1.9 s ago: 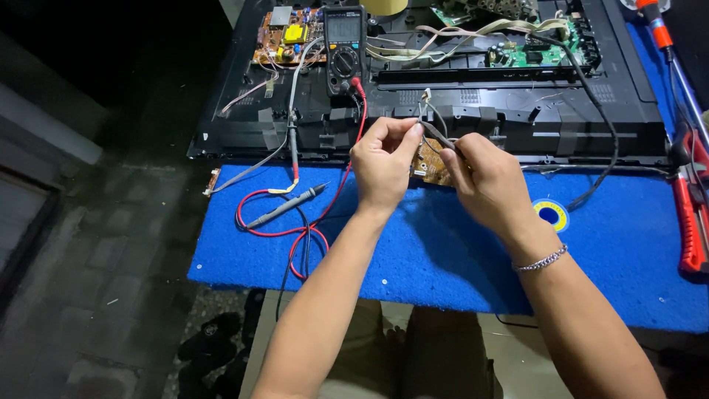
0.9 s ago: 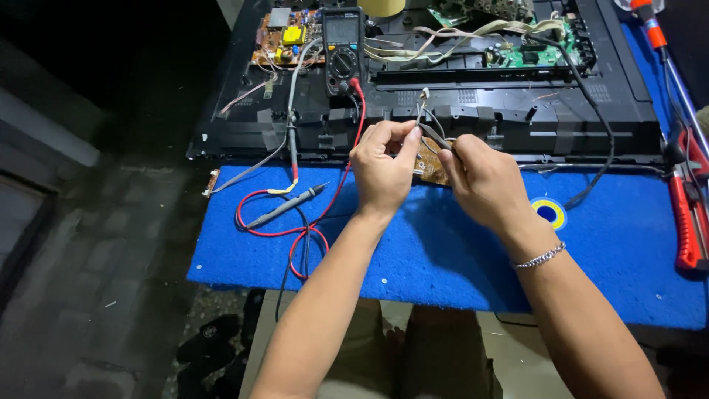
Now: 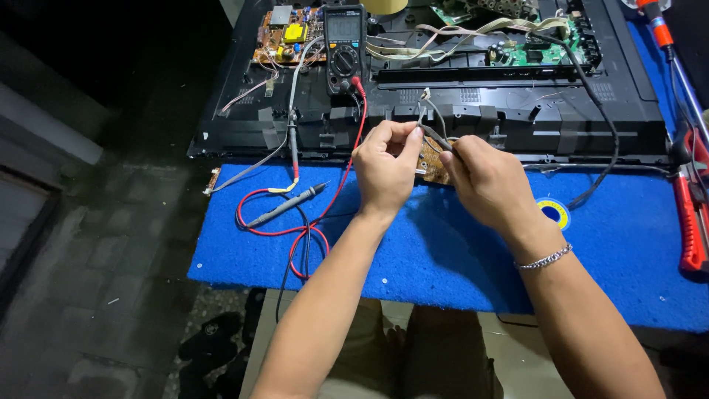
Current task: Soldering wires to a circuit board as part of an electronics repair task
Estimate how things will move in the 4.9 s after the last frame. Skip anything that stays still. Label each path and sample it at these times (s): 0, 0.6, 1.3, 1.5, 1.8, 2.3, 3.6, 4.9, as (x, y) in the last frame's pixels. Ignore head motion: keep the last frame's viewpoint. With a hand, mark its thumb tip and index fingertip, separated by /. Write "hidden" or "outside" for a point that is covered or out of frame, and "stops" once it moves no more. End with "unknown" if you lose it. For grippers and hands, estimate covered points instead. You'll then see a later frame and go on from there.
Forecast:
yellow-handled wire cutters: (444, 144) (446, 144) (480, 114) (484, 119) (481, 120) (478, 126) (445, 142) (448, 145)
thin grey wires with white connector: (424, 112) (427, 112) (432, 120) (436, 120) (439, 123) (434, 119) stops
left hand: (418, 130)/(416, 128) (421, 130)/(423, 133) (427, 132)/(427, 132) (437, 135)/(437, 135) (449, 143)/(449, 146) (424, 130)/(432, 129) (413, 128)/(419, 126) (413, 128)/(420, 128)
right hand: (444, 153)/(457, 162) (448, 153)/(464, 167) (478, 122)/(475, 142) (471, 126)/(470, 133) (468, 126)/(469, 131) (470, 126)/(471, 138) (444, 151)/(458, 158) (445, 154)/(461, 162)

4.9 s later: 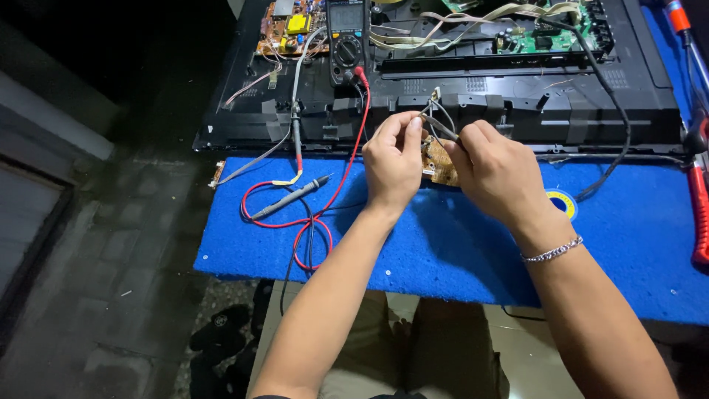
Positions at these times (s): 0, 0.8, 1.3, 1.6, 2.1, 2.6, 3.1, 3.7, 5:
yellow-handled wire cutters: (452, 135) (450, 134) (449, 132) (451, 133) (450, 131) (451, 132) (453, 136) (499, 103) (481, 116)
left hand: (416, 118)/(423, 118) (417, 120)/(420, 118) (416, 121)/(420, 121) (420, 121)/(422, 120) (418, 121)/(421, 120) (417, 123)/(420, 124) (421, 124)/(425, 130) (434, 127)/(436, 131) (453, 138)/(460, 143)
right hand: (448, 145)/(465, 153) (451, 142)/(462, 150) (452, 142)/(466, 148) (452, 142)/(470, 152) (452, 142)/(469, 151) (452, 141)/(467, 146) (453, 145)/(471, 156) (497, 106)/(501, 126) (475, 119)/(468, 126)

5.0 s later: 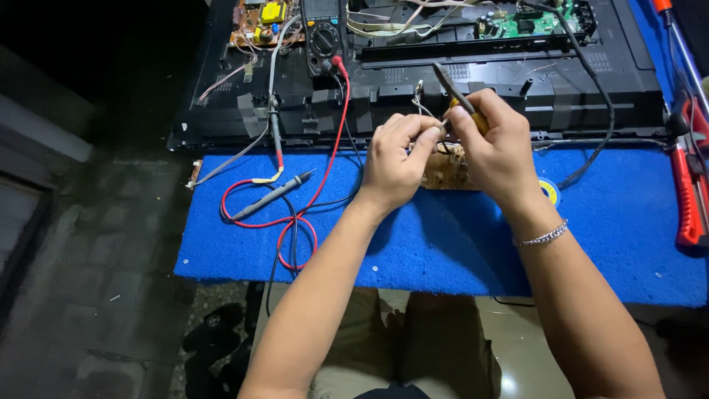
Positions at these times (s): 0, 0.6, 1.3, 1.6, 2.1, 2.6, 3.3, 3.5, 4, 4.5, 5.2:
yellow-handled wire cutters: (463, 104) (437, 124) (436, 123) (436, 123) (437, 125) (468, 98) (464, 114) (466, 124) hidden hidden (490, 164)
small brown circuit board: (449, 168) (429, 167) (429, 167) (429, 166) (429, 167) (443, 170) stops
left hand: (436, 129)/(443, 133) (396, 109)/(404, 106) (397, 107)/(405, 105) (397, 107)/(404, 106) (398, 106)/(406, 107) (416, 115)/(419, 114) (417, 120)/(414, 120) (423, 126)/(421, 126) (436, 143)/(440, 142) (453, 136)/(449, 136) (439, 138)/(434, 149)
right hand: (457, 108)/(451, 115) (436, 133)/(447, 133) (436, 133)/(445, 134) (438, 134)/(445, 138) (436, 132)/(448, 138) (464, 107)/(476, 115) (464, 123)/(481, 128) (467, 127)/(483, 117) (446, 136)/(448, 135) (462, 114)/(459, 127) (508, 77)/(513, 116)

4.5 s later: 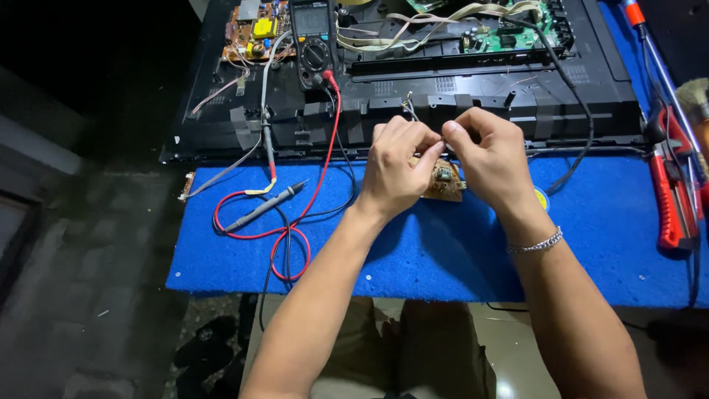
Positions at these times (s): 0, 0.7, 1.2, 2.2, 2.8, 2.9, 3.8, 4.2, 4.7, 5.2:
thin grey wires with white connector: (411, 111) (401, 119) (401, 115) (401, 128) (404, 121) (403, 120) (407, 112) (411, 109) (411, 107) (412, 101)
left hand: (441, 145)/(437, 146) (427, 147)/(422, 158) (423, 140)/(416, 134) (442, 176)/(429, 157) (413, 143)/(422, 132) (416, 144)/(425, 133) (425, 143)/(436, 138) (427, 146)/(434, 146) (427, 140)/(432, 118) (423, 138)/(425, 112)
right hand: (449, 124)/(446, 137) (491, 88)/(497, 125) (501, 89)/(488, 118) (534, 77)/(532, 64) (457, 115)/(442, 103) (443, 126)/(426, 115) (432, 131)/(438, 123) (433, 133)/(426, 116) (435, 130)/(428, 105) (446, 121)/(433, 96)

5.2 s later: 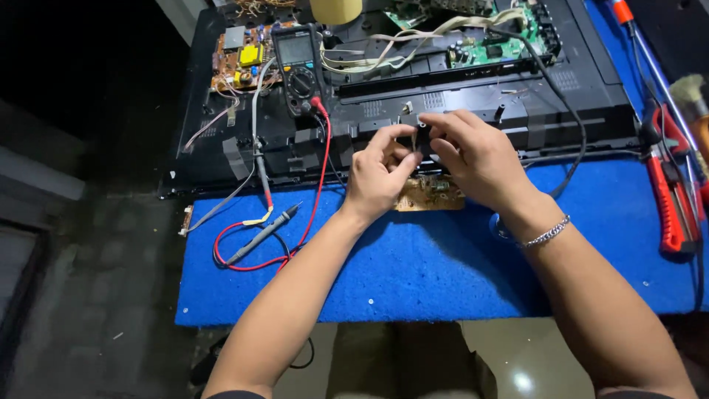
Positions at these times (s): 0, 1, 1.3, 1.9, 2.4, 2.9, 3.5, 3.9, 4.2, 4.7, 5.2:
left hand: (415, 157)/(415, 132) (414, 153)/(404, 139) (417, 155)/(405, 138) (413, 159)/(406, 149) (418, 157)/(404, 154) (418, 157)/(404, 153) (419, 156)/(407, 154) (421, 161)/(407, 157) (420, 163)/(410, 159) (420, 162)/(409, 158) (423, 168)/(417, 157)
right hand: (437, 141)/(421, 118) (434, 148)/(428, 141) (436, 143)/(424, 121) (429, 148)/(420, 149) (436, 143)/(421, 133) (441, 142)/(418, 132) (438, 142)/(421, 136) (439, 143)/(416, 137) (439, 143)/(420, 137) (439, 137)/(428, 132) (433, 146)/(431, 143)

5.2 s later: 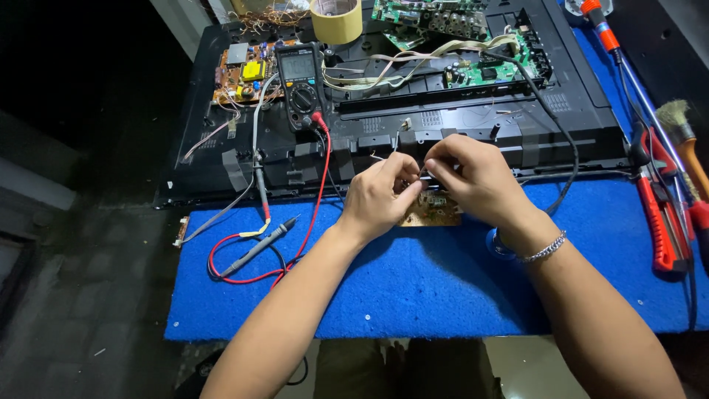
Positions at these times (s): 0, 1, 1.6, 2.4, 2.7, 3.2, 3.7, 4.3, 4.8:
left hand: (420, 185)/(414, 174) (417, 173)/(412, 172) (418, 175)/(415, 174) (421, 176)/(417, 173) (419, 175)/(415, 173) stops

